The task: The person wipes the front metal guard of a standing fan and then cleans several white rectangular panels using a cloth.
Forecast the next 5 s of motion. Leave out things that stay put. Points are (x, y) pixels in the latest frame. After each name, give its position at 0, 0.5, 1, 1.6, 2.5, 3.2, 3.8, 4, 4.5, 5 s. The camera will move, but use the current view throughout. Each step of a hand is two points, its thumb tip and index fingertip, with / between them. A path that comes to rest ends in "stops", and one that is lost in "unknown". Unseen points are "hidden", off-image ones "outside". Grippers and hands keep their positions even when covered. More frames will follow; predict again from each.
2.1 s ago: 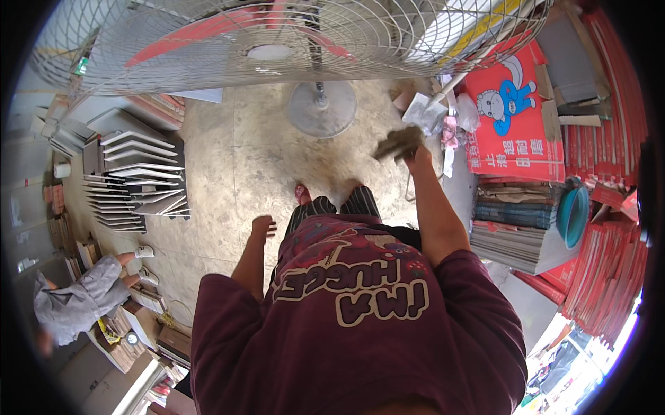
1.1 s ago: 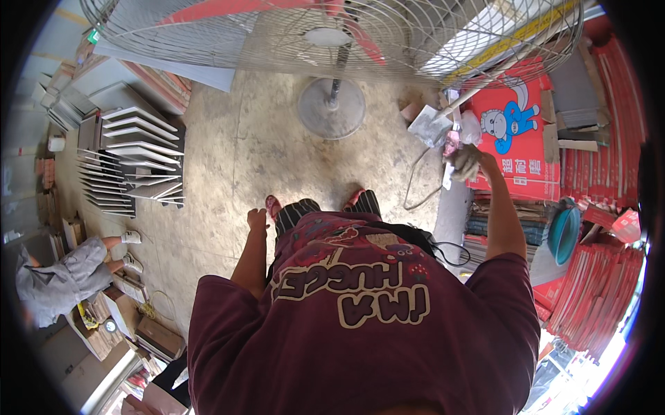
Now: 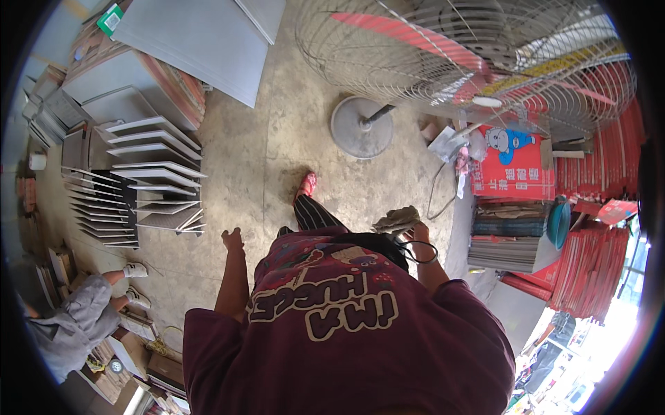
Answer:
olive-brown cleaning cloth: (397, 219) (382, 181) (386, 175) (366, 164) (359, 174) (355, 168) (360, 174) (359, 170) (364, 162) (365, 162)
left hand: (237, 228)/(226, 230) (221, 207)/(208, 210) (147, 230)/(138, 255) (139, 254)/(149, 263) (145, 210)/(145, 213) (156, 185)/(154, 193) (162, 192)/(159, 202) (160, 194)/(157, 205) (160, 212)/(158, 227) (166, 221)/(158, 241)
right hand: (413, 220)/(409, 218) (398, 181)/(394, 179) (400, 179)/(395, 174) (380, 164)/(376, 164) (363, 169)/(359, 165) (361, 173)/(359, 171) (360, 177)/(358, 179) (360, 169)/(358, 170) (374, 167)/(370, 168) (378, 164)/(375, 165)

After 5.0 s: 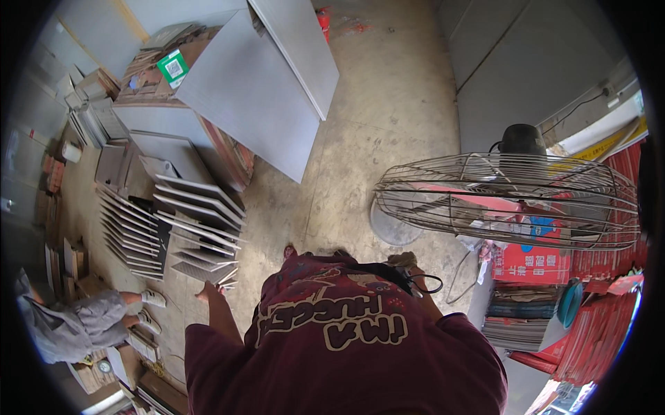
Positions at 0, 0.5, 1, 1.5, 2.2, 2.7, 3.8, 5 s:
olive-brown cleaning cloth: (401, 260) (402, 262) (411, 263) (414, 266) (389, 254) (373, 243) (310, 123) (387, 57)
left hand: (208, 280)/(197, 294) (193, 289)/(189, 302) (225, 296)/(223, 307) (213, 285)/(203, 299) (225, 210)/(229, 225) (226, 162)/(226, 171) (256, 138)/(257, 128) (372, 57)/(377, 58)
right hand: (412, 264)/(409, 264) (414, 265)/(411, 263) (423, 268)/(420, 266) (424, 270)/(421, 267) (402, 257)/(400, 254) (386, 251)/(387, 246) (320, 128)/(320, 121) (406, 54)/(405, 50)

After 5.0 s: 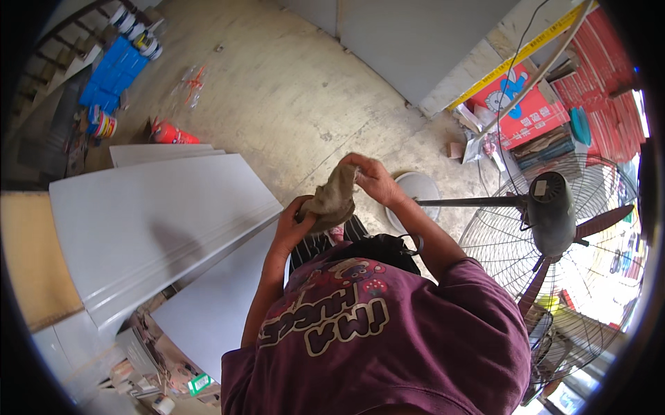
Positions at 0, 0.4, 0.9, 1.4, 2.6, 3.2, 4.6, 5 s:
olive-brown cleaning cloth: (332, 199) (352, 105) outside outside hidden hidden hidden hidden
left hand: (314, 213)/(314, 199) (302, 145)/(304, 136) outside outside unknown
right hand: (352, 177)/(341, 167) (391, 84)/(384, 64) (449, 3)/outside (445, 7)/outside unknown

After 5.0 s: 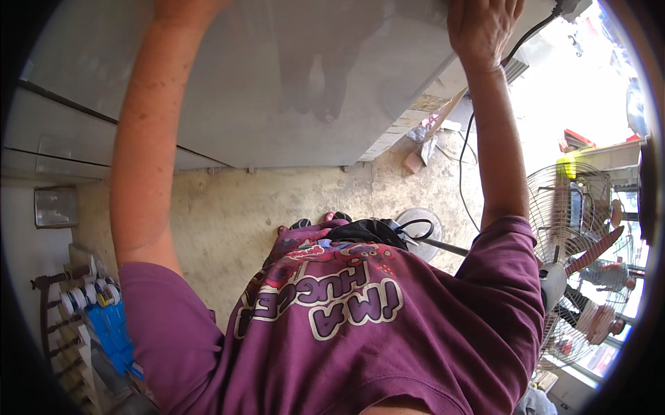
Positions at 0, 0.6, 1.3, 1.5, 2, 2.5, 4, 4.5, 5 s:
olive-brown cleaning cloth: hidden (339, 98) (298, 141) (278, 143) (275, 166) (239, 169) (66, 98) (59, 59) (72, 64)
right hand: outside (397, 114)/(380, 103) (367, 124)/(362, 116) (355, 112)/(349, 105) (323, 138)/(325, 137) (287, 124)/(293, 125) (96, 7)/outside unknown

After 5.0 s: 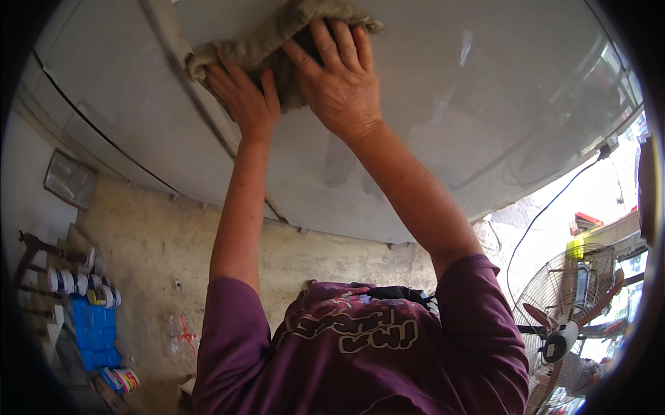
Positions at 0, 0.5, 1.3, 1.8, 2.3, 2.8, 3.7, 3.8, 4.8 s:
olive-brown cleaning cloth: (273, 47) (266, 63) (398, 114) (514, 140) (515, 178) (477, 195) (436, 149) (431, 147) (288, 137)
left hand: (276, 69)/(222, 52) (265, 75)/(219, 58) (396, 120)/(359, 81) (513, 149)/(520, 110) (507, 180)/(527, 172) (458, 203)/(473, 194) (415, 154)/(399, 118) (409, 152)/(391, 116) (263, 138)/(237, 133)
right hand: (308, 69)/(291, 43) (299, 85)/(273, 63) (426, 143)/(417, 122) (517, 164)/(531, 149) (508, 190)/(525, 177) (478, 217)/(489, 203) (453, 177)/(464, 161) (448, 175)/(457, 159) (310, 159)/(296, 149)

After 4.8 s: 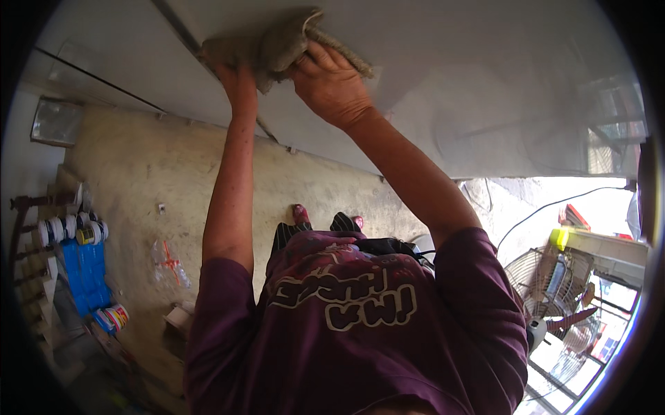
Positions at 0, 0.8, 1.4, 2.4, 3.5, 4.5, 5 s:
olive-brown cleaning cloth: (279, 49) (384, 120) (475, 154) (446, 158) (293, 95) (397, 152) (453, 171)
left hand: (246, 49)/(217, 44) (362, 108)/(320, 91) (470, 160)/(435, 131) (431, 147)/(427, 141) (260, 76)/(246, 76) (371, 139)/(365, 136) (431, 159)/(429, 158)
right hand: (303, 77)/(286, 63) (409, 150)/(405, 139) (484, 174)/(494, 167) (459, 161)/(461, 162) (321, 102)/(323, 102) (423, 156)/(419, 157) (475, 175)/(472, 177)

